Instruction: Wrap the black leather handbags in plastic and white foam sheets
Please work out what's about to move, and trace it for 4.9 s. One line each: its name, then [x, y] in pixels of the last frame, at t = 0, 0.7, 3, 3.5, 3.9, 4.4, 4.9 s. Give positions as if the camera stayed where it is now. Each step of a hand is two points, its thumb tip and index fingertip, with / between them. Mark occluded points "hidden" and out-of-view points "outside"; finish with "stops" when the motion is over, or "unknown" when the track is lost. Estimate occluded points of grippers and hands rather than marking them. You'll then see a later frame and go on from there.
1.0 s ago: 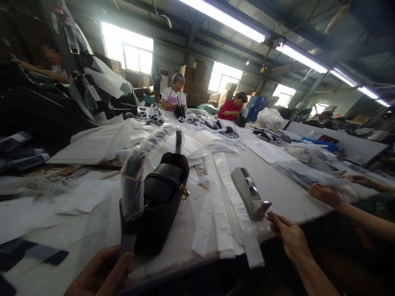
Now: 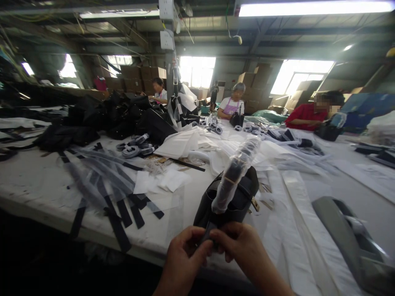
left hand: [214, 240]/[210, 238] [214, 238]/[203, 234] unknown
right hand: [210, 229]/[216, 246] [223, 239]/[215, 238] outside [325, 280]/[324, 276] [214, 235]/[214, 244] [216, 241]/[212, 237] [215, 238]/[211, 234]

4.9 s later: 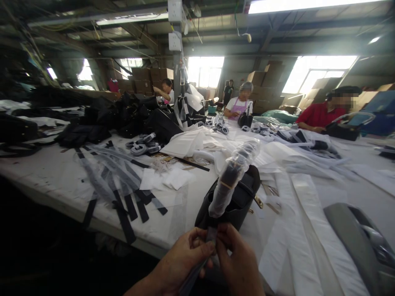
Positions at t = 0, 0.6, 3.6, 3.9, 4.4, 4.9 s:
black leather handbag: [230, 201] [231, 203] [239, 215] [241, 216] [237, 216] [238, 211]
clear plastic strap sleeve: hidden hidden [189, 264] [185, 274] [187, 293] [220, 268]
left hand: [216, 242]/[213, 240] [219, 244]/[210, 239] [192, 263]/[187, 250] [196, 281]/[190, 268] [205, 275]/[198, 263] [228, 238]/[224, 234]
right hand: [216, 237]/[212, 233] [216, 240]/[204, 236] [220, 268]/[213, 264] [220, 257]/[214, 245] [212, 259]/[207, 253] [240, 256]/[230, 248]

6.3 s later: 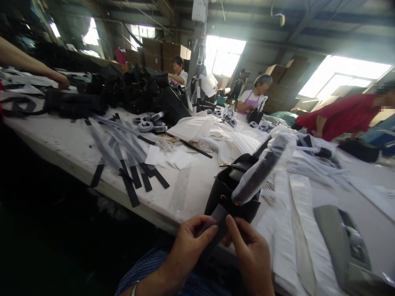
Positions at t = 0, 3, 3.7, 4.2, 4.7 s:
right hand: [225, 219]/[223, 230] outside outside [250, 248]/[243, 257] [227, 228]/[222, 232]

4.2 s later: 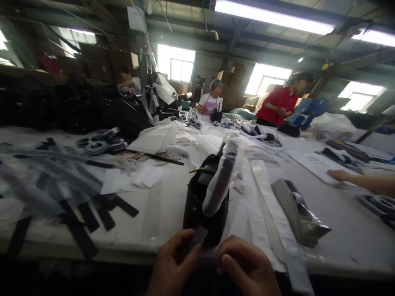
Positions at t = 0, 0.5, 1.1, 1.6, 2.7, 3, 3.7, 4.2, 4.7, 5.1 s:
black leather handbag: [207, 201] [206, 198] [208, 198] [205, 198] [208, 200] [204, 203] [218, 204] [198, 195] [198, 198] [196, 198]
clear plastic strap sleeve: [196, 241] [197, 244] [196, 254] [197, 258] [202, 246] [188, 235] [163, 215] [153, 207] [145, 201] [145, 201]
left hand: [204, 243]/[200, 235] [201, 245]/[200, 238] [206, 251]/[201, 239] [209, 254]/[202, 243] [205, 248]/[200, 239] unknown
right hand: [224, 255]/[221, 266] [202, 240]/[201, 245] [205, 243]/[202, 235] [203, 241]/[201, 235] [228, 224]/[223, 227] [254, 149]/[234, 153] unknown

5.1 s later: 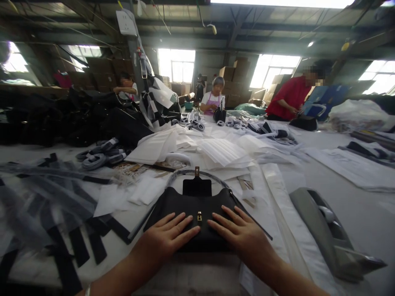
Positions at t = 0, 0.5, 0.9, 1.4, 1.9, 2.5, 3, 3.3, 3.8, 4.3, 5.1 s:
black leather handbag: [197, 220] [198, 224] [196, 224] [199, 225] [200, 225] [195, 233] [200, 231] [201, 228] [198, 226] [196, 224] [200, 227]
white foam sheet: [221, 152] [221, 152] [221, 152] [221, 152] [221, 152] [208, 218] [198, 216] stops
left hand: [179, 237]/[199, 230] [191, 265]/[204, 241] [188, 263]/[204, 242] [193, 251]/[203, 240] [191, 249]/[204, 239] [195, 263]/[202, 247] [192, 265]/[197, 255] [190, 266]/[197, 255] [187, 266]/[199, 250] [175, 261]/[190, 247] [191, 258]/[203, 244]
right hand: [225, 234]/[207, 221] [221, 265]/[208, 232] [200, 218]/[201, 217] [197, 201]/[208, 208] [232, 149]/[228, 145] [187, 263]/[180, 226] [181, 238]/[172, 226] [185, 240]/[175, 228] [185, 235]/[176, 221] [191, 225]/[182, 212] [190, 231]/[182, 217]

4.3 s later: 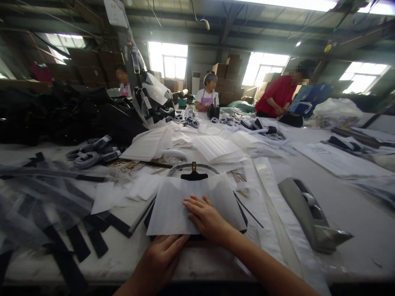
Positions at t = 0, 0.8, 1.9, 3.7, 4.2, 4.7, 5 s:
black leather handbag: [194, 215] [197, 218] [197, 218] [197, 218] [196, 204] [195, 190] [195, 184]
white foam sheet: [194, 206] [195, 205] [199, 207] hidden hidden [198, 202] [198, 198]
left hand: [177, 247]/[190, 234] [192, 241]/[203, 229] [188, 211]/[197, 206] unknown
right hand: [190, 214]/[181, 204] [189, 220]/[181, 208] [206, 207]/[197, 207] unknown

